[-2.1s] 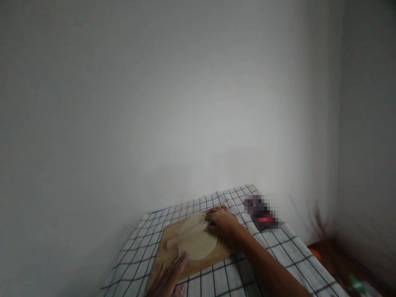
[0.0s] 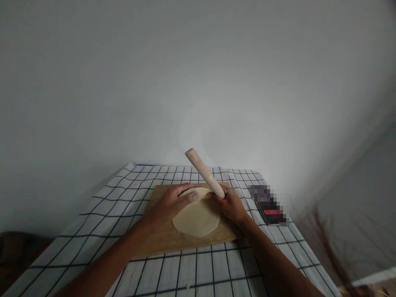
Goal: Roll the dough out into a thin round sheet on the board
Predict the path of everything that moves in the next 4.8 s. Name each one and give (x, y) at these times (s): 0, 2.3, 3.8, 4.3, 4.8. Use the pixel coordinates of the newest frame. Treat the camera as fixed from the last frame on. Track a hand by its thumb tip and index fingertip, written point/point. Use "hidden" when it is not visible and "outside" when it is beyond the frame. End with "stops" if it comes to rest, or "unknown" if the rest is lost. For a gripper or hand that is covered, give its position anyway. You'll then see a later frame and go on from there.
wooden rolling pin: (206, 175) (230, 165) (225, 166) stops
right hand: (211, 195)/(209, 197) (222, 180)/(221, 183) (218, 182)/(219, 186) stops

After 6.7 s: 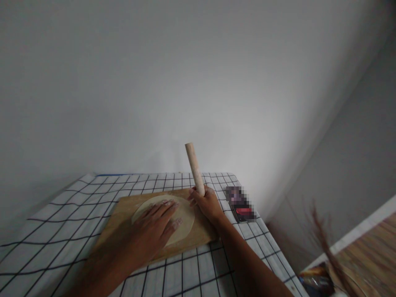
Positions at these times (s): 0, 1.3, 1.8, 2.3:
wooden rolling pin: (196, 172) (195, 171) (194, 173) (174, 205)
right hand: (190, 189)/(191, 193) (190, 190)/(191, 192) (190, 191)/(191, 194) (183, 214)/(197, 217)

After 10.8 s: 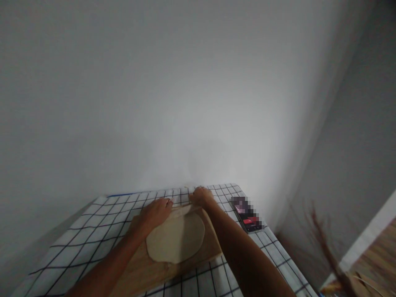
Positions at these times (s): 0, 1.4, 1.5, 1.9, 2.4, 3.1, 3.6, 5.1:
wooden rolling pin: (181, 210) (181, 218) (182, 218) (183, 247) (186, 229) (181, 212) stops
right hand: (191, 195)/(196, 195) (197, 205)/(198, 207) (197, 206)/(198, 208) (205, 228)/(204, 223) (201, 223)/(199, 219) (191, 196)/(194, 203) (193, 202)/(193, 203) (197, 207)/(195, 209)

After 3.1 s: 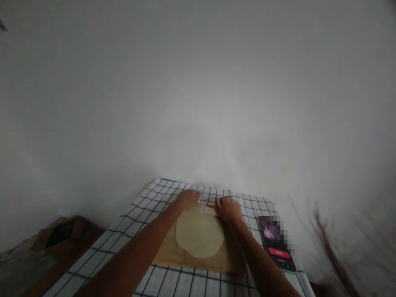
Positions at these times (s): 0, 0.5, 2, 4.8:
left hand: (200, 202)/(199, 196) (201, 201)/(200, 196) (199, 197)/(204, 194) (191, 207)/(197, 204)
right hand: (217, 198)/(220, 206) (219, 205)/(219, 205) (221, 212)/(219, 212) (220, 211)/(218, 213)

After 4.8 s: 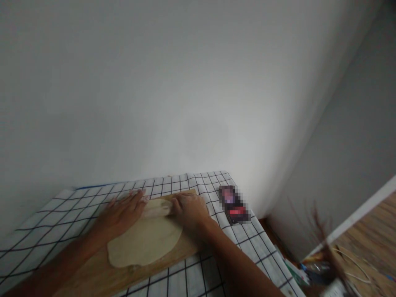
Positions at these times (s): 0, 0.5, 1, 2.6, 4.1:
wooden rolling pin: (158, 210) (159, 207) (158, 226) (163, 230) (167, 232)
left hand: (137, 211)/(146, 204) (154, 194)/(159, 186) unknown
right hand: (174, 200)/(173, 203) (173, 200)/(174, 201) (173, 202)/(174, 203) (182, 217)/(173, 208) (181, 210)/(175, 206)

